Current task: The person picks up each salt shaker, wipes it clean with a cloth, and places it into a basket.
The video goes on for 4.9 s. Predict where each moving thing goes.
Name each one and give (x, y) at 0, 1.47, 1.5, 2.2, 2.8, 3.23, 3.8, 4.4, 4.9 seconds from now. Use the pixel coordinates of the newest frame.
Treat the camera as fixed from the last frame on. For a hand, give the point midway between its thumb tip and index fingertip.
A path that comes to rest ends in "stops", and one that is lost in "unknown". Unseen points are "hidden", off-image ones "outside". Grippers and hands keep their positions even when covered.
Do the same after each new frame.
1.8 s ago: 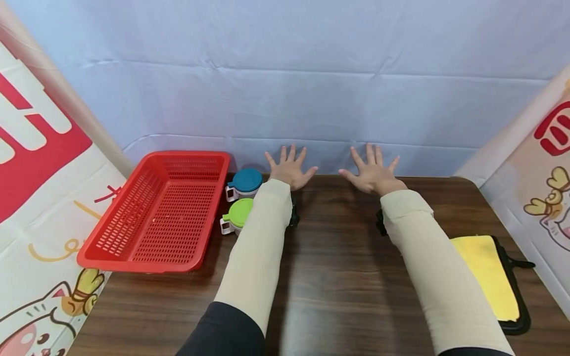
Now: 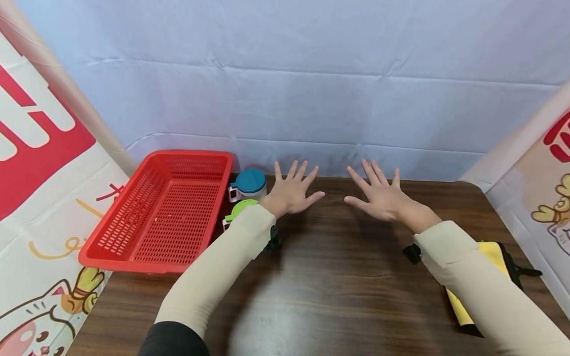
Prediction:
yellow cloth with black trim: (490, 267) (490, 267) (490, 267) (490, 267) (490, 267) (490, 267) (490, 267) (460, 278) (465, 280)
left hand: (327, 180) (305, 206) (303, 207) (266, 212) (253, 213) (244, 214) (235, 213) (235, 221) (234, 219)
right hand: (353, 182) (379, 207) (380, 208) (410, 217) (432, 225) (445, 233) (446, 244) (449, 252) (453, 251)

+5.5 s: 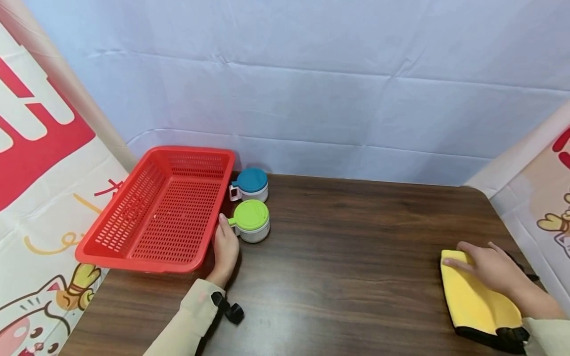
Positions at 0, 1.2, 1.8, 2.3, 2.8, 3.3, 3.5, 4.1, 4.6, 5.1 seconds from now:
salt shaker with green lid: (252, 221) (257, 219) (269, 215) (281, 212) (293, 211) (302, 211) (305, 210) (317, 207) (323, 202) (325, 201)
yellow cloth with black trim: (482, 294) (462, 286) (439, 272) (419, 263) (398, 259) (374, 258) (359, 255) (335, 248) (328, 242) (334, 241)
left hand: (233, 222) (237, 217) (248, 214) (261, 209) (271, 210) (281, 211) (285, 210) (295, 212) (299, 214) (303, 216)
right hand: (455, 254) (450, 248) (437, 240) (420, 239) (397, 238) (369, 236) (356, 235) (329, 232) (324, 228) (323, 224)

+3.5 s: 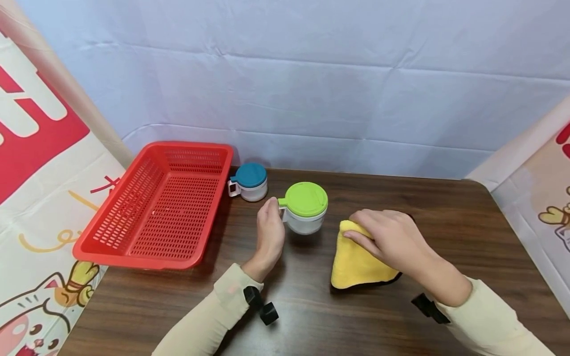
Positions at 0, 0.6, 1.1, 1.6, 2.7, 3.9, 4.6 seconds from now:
salt shaker with green lid: (305, 207) (317, 204) (324, 200) (326, 199) (324, 202) (322, 211) (322, 213)
yellow cloth with black trim: (363, 257) (337, 251) (331, 246) (336, 244) (339, 246) (346, 247) (353, 246)
left hand: (284, 206) (295, 207) (299, 210) (303, 212) (302, 213) stops
right hand: (356, 231) (330, 228) (324, 225) (324, 220) (325, 225) (341, 230) (350, 228)

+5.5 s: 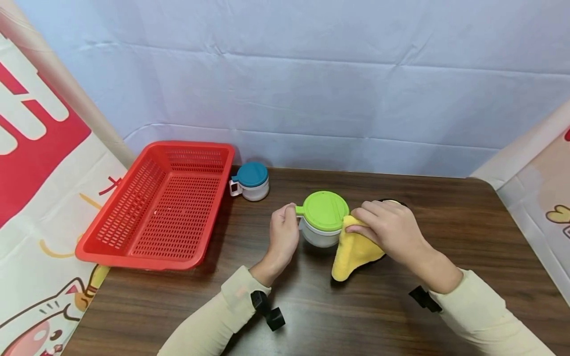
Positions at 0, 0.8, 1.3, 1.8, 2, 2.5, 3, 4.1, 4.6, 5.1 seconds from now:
salt shaker with green lid: (323, 218) (322, 222) (323, 222) (324, 222) (322, 222) (321, 218) (321, 216) (328, 212) (332, 207) (335, 202)
yellow cloth with black trim: (362, 246) (364, 243) (367, 238) (370, 233) (371, 232) (376, 234) (380, 246) (356, 260) (342, 254) (339, 248)
right hand: (357, 224) (360, 222) (360, 219) (361, 211) (364, 209) (366, 213) (370, 228) (346, 243) (335, 237) (335, 227)

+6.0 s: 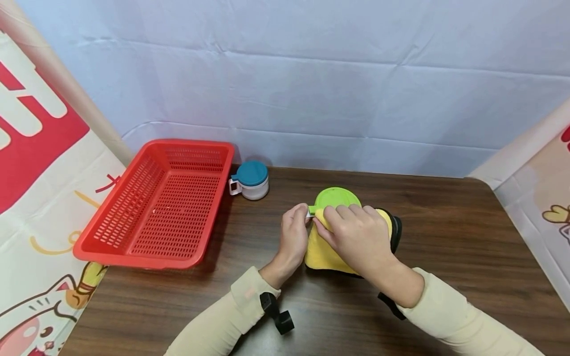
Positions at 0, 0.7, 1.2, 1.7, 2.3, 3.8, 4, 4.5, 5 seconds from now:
salt shaker with green lid: (338, 200) (335, 202) (332, 207) (330, 212) (329, 218) stops
yellow cloth with black trim: (342, 245) (340, 246) (340, 247) (343, 250) (349, 249) (363, 240) (364, 238) (365, 235) (366, 231)
right hand: (334, 221) (335, 224) (338, 231) (343, 234) (355, 234) (367, 220) (367, 218) (369, 215) (369, 210)

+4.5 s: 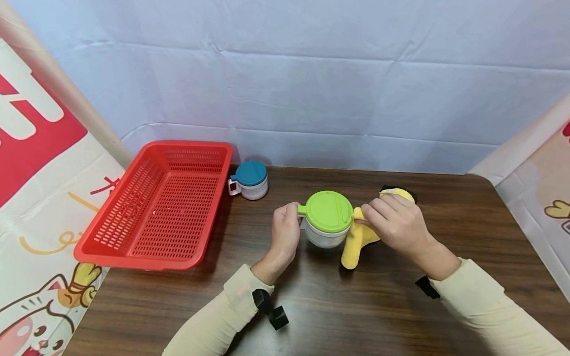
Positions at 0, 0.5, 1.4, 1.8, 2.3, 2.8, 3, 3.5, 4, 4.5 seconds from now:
salt shaker with green lid: (328, 219) (328, 219) (325, 215) (325, 214) (328, 213) (331, 211) (333, 207) (335, 201) stops
yellow cloth with black trim: (365, 233) (366, 230) (373, 230) (374, 245) (364, 259) (344, 258) (339, 254) (335, 251) (339, 254) (340, 255)
right hand: (368, 213) (369, 209) (374, 209) (369, 225) (354, 245) (335, 240) (331, 236) (326, 225) stops

